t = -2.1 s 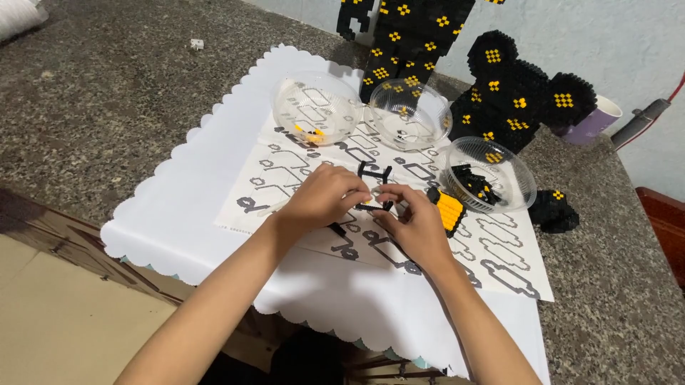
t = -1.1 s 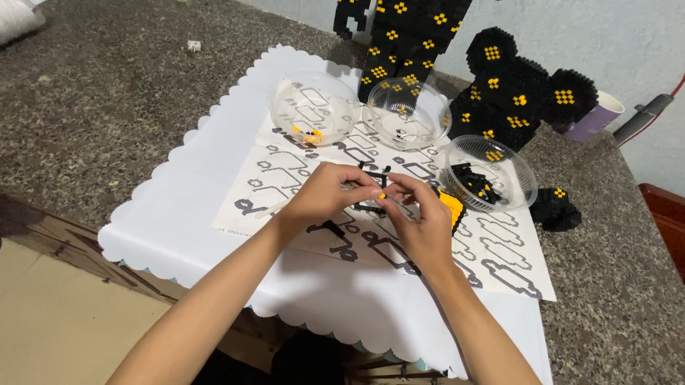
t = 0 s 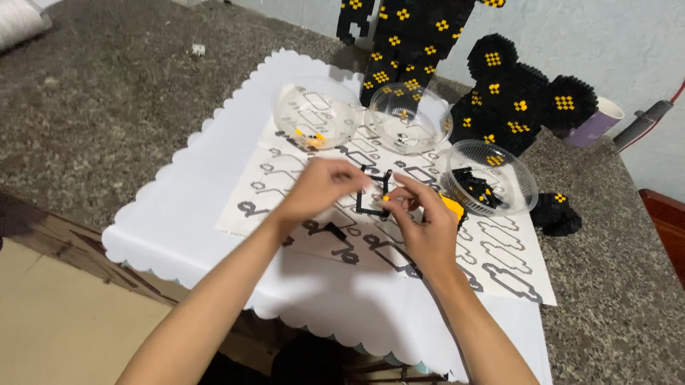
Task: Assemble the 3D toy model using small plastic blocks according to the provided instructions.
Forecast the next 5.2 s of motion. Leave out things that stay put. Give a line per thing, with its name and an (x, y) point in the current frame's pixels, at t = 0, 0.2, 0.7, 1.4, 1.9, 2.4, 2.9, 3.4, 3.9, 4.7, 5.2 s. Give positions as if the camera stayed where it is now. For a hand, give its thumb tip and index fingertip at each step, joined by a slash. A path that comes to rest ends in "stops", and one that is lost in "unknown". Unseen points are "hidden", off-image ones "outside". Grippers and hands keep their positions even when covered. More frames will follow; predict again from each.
tiny yellow block: (385, 198) (393, 193) (390, 195) (386, 200) (384, 201) (385, 202) (386, 203) (388, 200) (383, 195) (373, 205) (367, 210)
left hand: (370, 178)/(373, 179) (325, 174)/(326, 173) (354, 191)/(356, 188) (384, 200)/(385, 190) (383, 207)/(383, 195) (382, 200)/(384, 191) (383, 203)/(385, 193) (371, 177)/(377, 175) (380, 198)/(383, 187) (365, 210)/(364, 208) (365, 214)/(367, 211)
right hand: (383, 201)/(395, 177) (389, 196)/(393, 181) (385, 197)/(385, 188) (380, 206)/(398, 179) (379, 209)/(397, 180) (379, 209)/(395, 182) (379, 209)/(395, 184) (380, 205)/(391, 183) (380, 203)/(381, 189) (381, 221)/(381, 190) (382, 220)/(379, 191)

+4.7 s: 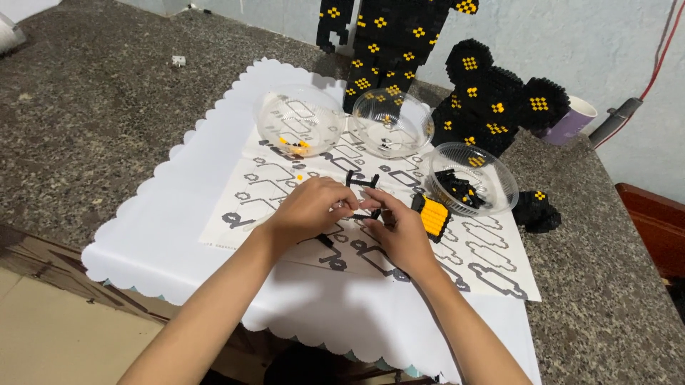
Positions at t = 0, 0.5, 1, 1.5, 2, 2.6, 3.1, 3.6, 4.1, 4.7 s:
black rectangular block frame: (362, 196) (364, 196) (362, 195) (366, 191) (366, 191) (365, 190) (359, 195) (356, 200) (350, 198) (348, 201)
clear plastic bowl of yellow blocks: (299, 121) (299, 121) (299, 121) (299, 121) (299, 121) (299, 121) (299, 121) (300, 110) (293, 111) (314, 136)
tiny yellow block: (359, 208) (354, 213) hidden hidden hidden hidden hidden (329, 203) stops
left hand: (351, 213)/(351, 211) (351, 217)/(354, 214) (355, 211)/(361, 206) (356, 203)/(359, 194) (355, 205)/(357, 195) (320, 182)/(327, 182) (327, 197)/(341, 189) (278, 124)/(288, 121) (273, 90)/(247, 83) (272, 155)/(287, 140)
right hand: (368, 223)/(367, 192) (369, 222)/(365, 194) (376, 216)/(384, 181) (368, 218)/(379, 193) (366, 215)/(375, 192) (373, 202)/(380, 191) (365, 215)/(372, 205) (361, 224)/(365, 212) (356, 224)/(358, 219) (359, 222)/(360, 222)

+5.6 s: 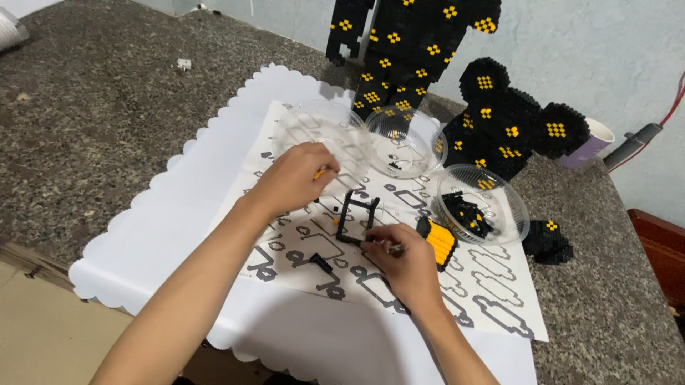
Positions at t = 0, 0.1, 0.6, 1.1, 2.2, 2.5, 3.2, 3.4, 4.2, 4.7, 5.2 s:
black rectangular block frame: (356, 219) (358, 216) (359, 220) (361, 220) (355, 220) (355, 224) (358, 230) (354, 232) stops
left hand: (333, 174)/(334, 175) (343, 177)/(350, 176) (371, 228)/(383, 226) (375, 231)/(386, 229) (304, 174)/(313, 166) (306, 176)/(312, 172) (386, 196)/(392, 198) (383, 210)/(387, 212) (380, 211)/(376, 220) (376, 215)/(379, 212) (377, 218)/(384, 213)
right hand: (365, 246)/(370, 234) (367, 241)/(373, 229) (369, 243)/(379, 217) (376, 242)/(382, 216) (361, 254)/(366, 226) (368, 255)/(368, 217) (380, 223)/(392, 196) (379, 222)/(387, 198) (375, 220)/(383, 198) (378, 219)/(382, 194) (443, 204)/(446, 185)

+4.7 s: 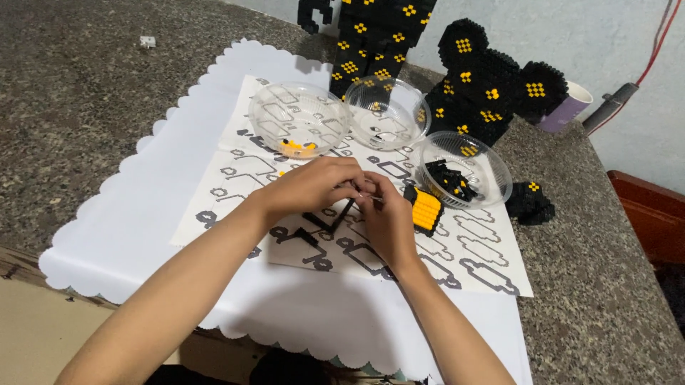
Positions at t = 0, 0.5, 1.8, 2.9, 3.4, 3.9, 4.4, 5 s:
left hand: (357, 193)/(360, 191) (359, 197)/(366, 192) (359, 193)/(356, 196) (351, 192)/(356, 190) (354, 187)/(361, 186) (287, 154)/(299, 146) (311, 150)/(317, 150) (326, 185)/(330, 183)
right hand: (360, 198)/(363, 173) (422, 178)/(425, 159) (354, 202)/(365, 174) (353, 203)/(364, 180) (353, 203)/(362, 182) stops

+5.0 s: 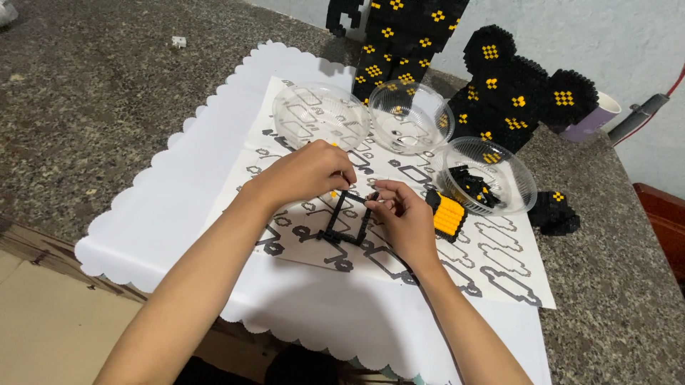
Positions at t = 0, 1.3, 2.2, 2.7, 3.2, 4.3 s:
left hand: (345, 187)/(349, 186) (338, 184)/(339, 185) (337, 183)/(328, 188) (338, 184)/(330, 189) (346, 186)/(348, 182) (316, 130)/(322, 129)
right hand: (370, 204)/(375, 188) (369, 203)/(374, 185) (369, 202)/(374, 184) (369, 203)/(375, 183) (344, 200)/(356, 166) (366, 193)/(363, 170)

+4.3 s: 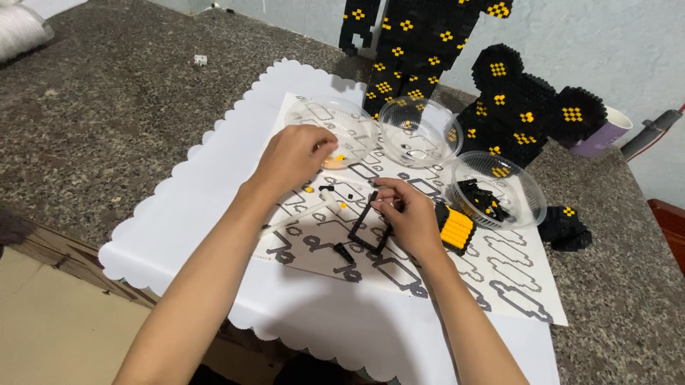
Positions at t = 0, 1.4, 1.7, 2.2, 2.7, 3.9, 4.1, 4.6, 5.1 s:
small black block piece: hidden hidden hidden (385, 176) (396, 174) (394, 165) (380, 174) (361, 208) hidden
thin white stick tool: (298, 218) (298, 218) (298, 218) (298, 218) (298, 218) hidden hidden hidden (359, 218)
left hand: (330, 146)/(336, 144) (377, 181)/(377, 181) (394, 189)/(396, 184) (387, 161)/(389, 157) (388, 162)/(393, 154) (387, 165)/(390, 155) (375, 173)/(370, 164) (318, 227)/(318, 213) (353, 231)/(349, 227)
right hand: (377, 206)/(375, 185) (385, 183)/(389, 169) (397, 182)/(398, 172) (405, 180)/(399, 169) (408, 182)/(403, 169) (404, 167)/(397, 158) (381, 176)/(380, 167) (357, 217)/(358, 206) (358, 222)/(366, 194)

